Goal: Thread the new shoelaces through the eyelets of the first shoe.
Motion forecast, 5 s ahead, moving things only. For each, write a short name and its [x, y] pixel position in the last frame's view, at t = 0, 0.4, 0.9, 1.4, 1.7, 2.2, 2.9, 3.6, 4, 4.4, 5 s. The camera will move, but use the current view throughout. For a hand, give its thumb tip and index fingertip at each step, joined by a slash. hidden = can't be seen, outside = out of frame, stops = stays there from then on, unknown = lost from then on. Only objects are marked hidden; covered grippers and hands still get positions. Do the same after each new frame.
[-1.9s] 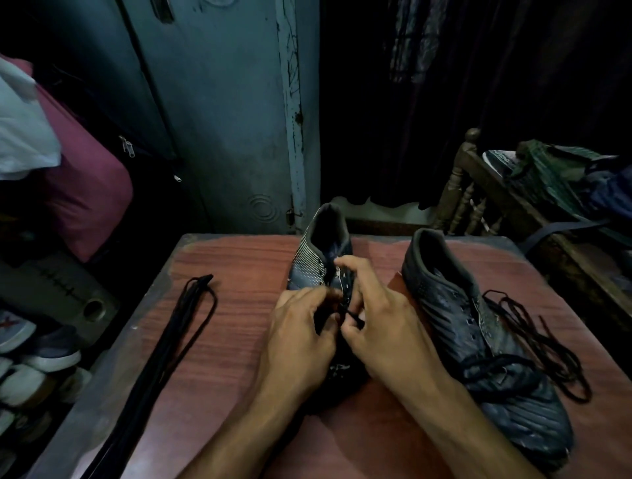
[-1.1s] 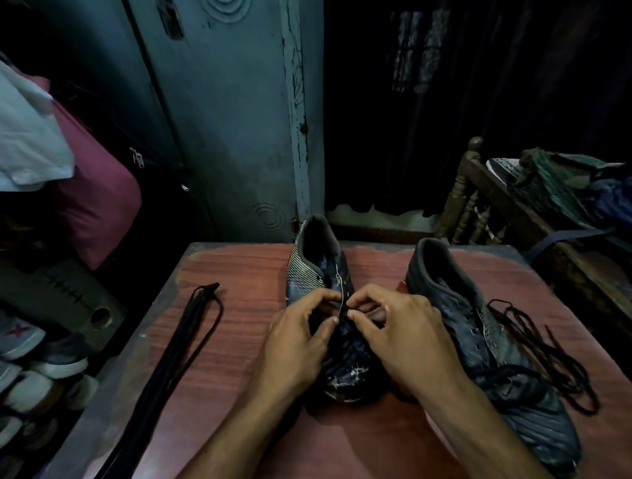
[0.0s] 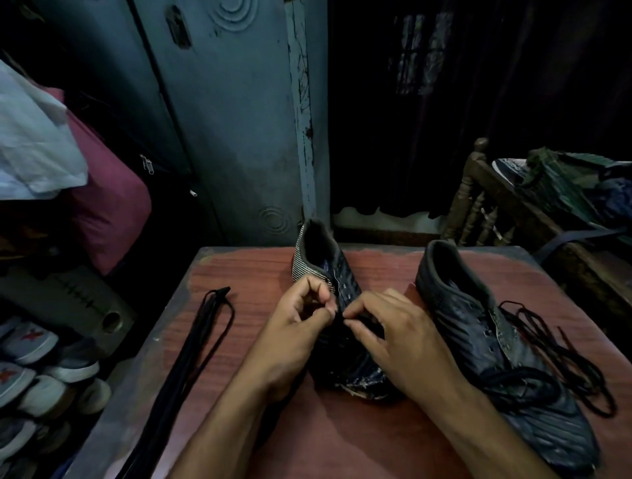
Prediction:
black shoe with white patterned side: [339, 311] [341, 310] [341, 311] [342, 311] [343, 313] [339, 316] [339, 314] [340, 315] [339, 319] [339, 318] [347, 324]
single black shoelace: [348, 319] [354, 317] [353, 316] [354, 321] [355, 323] [422, 394] [420, 402] [421, 402] [424, 393] [423, 400] [375, 328]
left hand: [335, 316]/[333, 303] [323, 323]/[337, 296] [331, 337]/[339, 312] [318, 327]/[344, 305] [322, 333]/[350, 307] [332, 333]/[333, 319] [331, 337]/[330, 317] [329, 347]/[334, 299] [331, 349]/[321, 309] [332, 347]/[323, 309] [331, 339]/[353, 313]
right hand: [348, 324]/[351, 317] [350, 319]/[354, 315] [355, 317]/[348, 309] [357, 324]/[349, 317] [358, 326]/[347, 320] [350, 335]/[341, 332] [343, 332]/[335, 333] [342, 337]/[348, 327] [345, 344]/[348, 326] [337, 338]/[335, 326] [363, 337]/[354, 328]

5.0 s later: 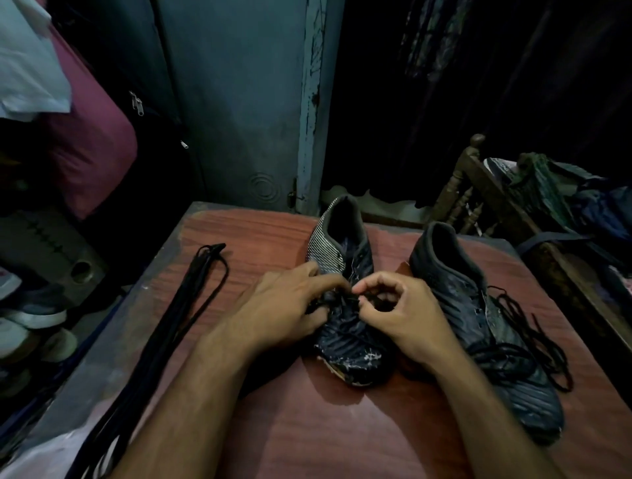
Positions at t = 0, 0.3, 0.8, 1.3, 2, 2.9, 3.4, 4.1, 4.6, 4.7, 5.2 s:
black shoe with white patterned side: [346, 290] [345, 291] [344, 290] [344, 290] [346, 291] [353, 290] [354, 290] [363, 291] [363, 293] stops
single black shoelace: [373, 296] [367, 304] [337, 302] [339, 294] [418, 357] [422, 371] [412, 374] [352, 280] [353, 281] [356, 278] [530, 391]
left hand: [328, 303]/[352, 281] [330, 315]/[338, 291] [328, 298]/[327, 286] [332, 291]/[329, 278] [336, 292]/[334, 281] [342, 305]/[343, 292] [333, 282]/[330, 282] [349, 280]/[352, 278] [345, 284]/[341, 266] [329, 287]/[341, 267] [329, 315]/[363, 296]
right hand: [360, 305]/[354, 294] [352, 312]/[344, 307] [342, 303]/[338, 305] [340, 303]/[335, 306] [341, 305]/[341, 310] [347, 302]/[344, 303] [363, 284]/[358, 264] [351, 286]/[353, 279] [355, 285]/[357, 278] [359, 281]/[363, 281] [540, 274]/[557, 273]

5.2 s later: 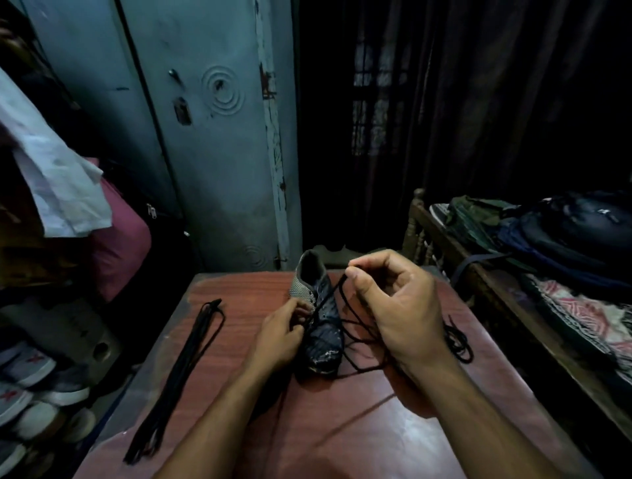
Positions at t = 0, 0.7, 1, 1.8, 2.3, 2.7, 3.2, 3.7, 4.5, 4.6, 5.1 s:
black shoe with white patterned side: [319, 314] [336, 325] [336, 325] [336, 325] [328, 317] [326, 330] stops
single black shoelace: [354, 321] [373, 346] [366, 356] [365, 371] [364, 351] [352, 312] [342, 368] [350, 336] [350, 307] [358, 312] [343, 305]
left hand: [295, 332]/[315, 314] [370, 312]/[367, 287] [366, 329]/[361, 302] [369, 353]/[381, 343] [342, 344]/[344, 343] [333, 329]/[327, 337] [320, 334]/[319, 337] [325, 339]/[323, 331] [316, 340]/[316, 347] [305, 361]/[321, 345] [302, 356]/[314, 349]
right hand: [350, 270]/[352, 268] [374, 307]/[378, 294] [367, 328]/[360, 321] [368, 367]/[359, 401] [390, 289]/[354, 305] [415, 241]/[376, 225] [348, 332]/[362, 364] [383, 286]/[355, 305] [446, 245]/[461, 281] [446, 235]/[464, 274] [426, 216]/[443, 256]

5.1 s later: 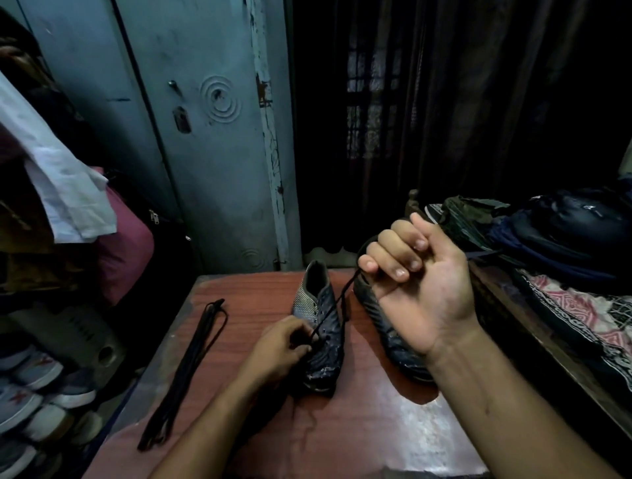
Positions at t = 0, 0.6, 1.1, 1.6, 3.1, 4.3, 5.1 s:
black shoe with white patterned side: [319, 328] [319, 323] [314, 322] [316, 318] [318, 281] [324, 320] [305, 323]
single black shoelace: [338, 298] [328, 292] [329, 270] [332, 283] [368, 258] [336, 298] [327, 302]
left hand: [301, 350]/[312, 343] [311, 332]/[313, 331] [298, 309]/[294, 307] [323, 326]/[317, 308] [371, 302]/[365, 298] [329, 346]/[334, 320] [314, 324]/[312, 327]
right hand: [407, 213]/[421, 247] [382, 200]/[399, 236] [394, 195]/[418, 238] [401, 172]/[426, 227] [391, 233]/[346, 221] [350, 264]/[365, 293] [350, 264]/[363, 296]

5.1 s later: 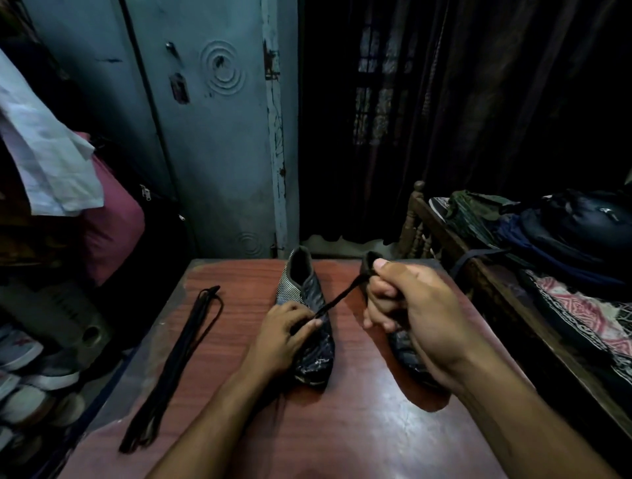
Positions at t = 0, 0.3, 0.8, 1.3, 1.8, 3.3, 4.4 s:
single black shoelace: [338, 298] [328, 297] [326, 299] [313, 295] [332, 281] [337, 278] [324, 291]
left hand: [319, 319]/[315, 321] [321, 323]/[317, 323] [318, 322]/[316, 322] [319, 322]/[318, 323] [302, 313]/[308, 312] [317, 326]/[311, 329] [315, 322]/[306, 333]
right hand: [372, 259]/[388, 298] [355, 252]/[367, 293] [350, 254]/[360, 294] [322, 255]/[330, 297] [356, 247]/[378, 273] [336, 242]/[368, 247] [313, 265]/[315, 266]

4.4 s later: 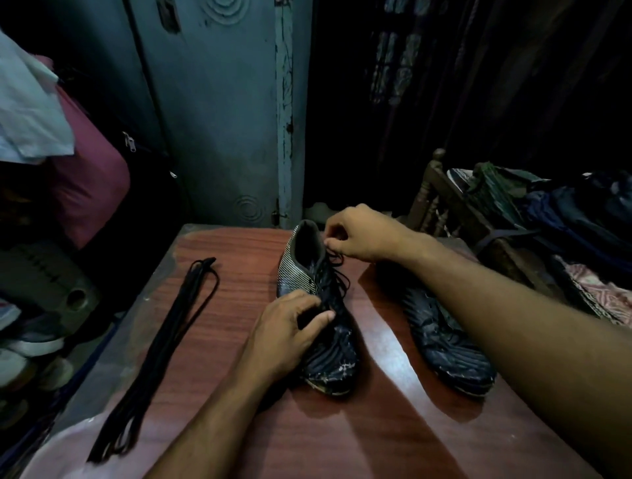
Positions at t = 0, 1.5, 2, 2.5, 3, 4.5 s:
black shoe with white patterned side: [317, 307] [326, 307] [338, 328] [338, 328] [338, 328] [323, 290]
single black shoelace: [339, 272] [375, 271] [380, 313] [378, 301] [386, 290] [377, 316]
left hand: [330, 310]/[318, 320] [323, 297]/[307, 320] [311, 220]/[316, 237] [273, 154]/[272, 137] [257, 133]/[270, 83] [316, 300]/[317, 257]
right hand: [327, 240]/[329, 241] [429, 208]/[402, 213] [421, 226]/[385, 253] [435, 161]/[403, 174] [428, 107]/[403, 132] [349, 285]/[367, 294]

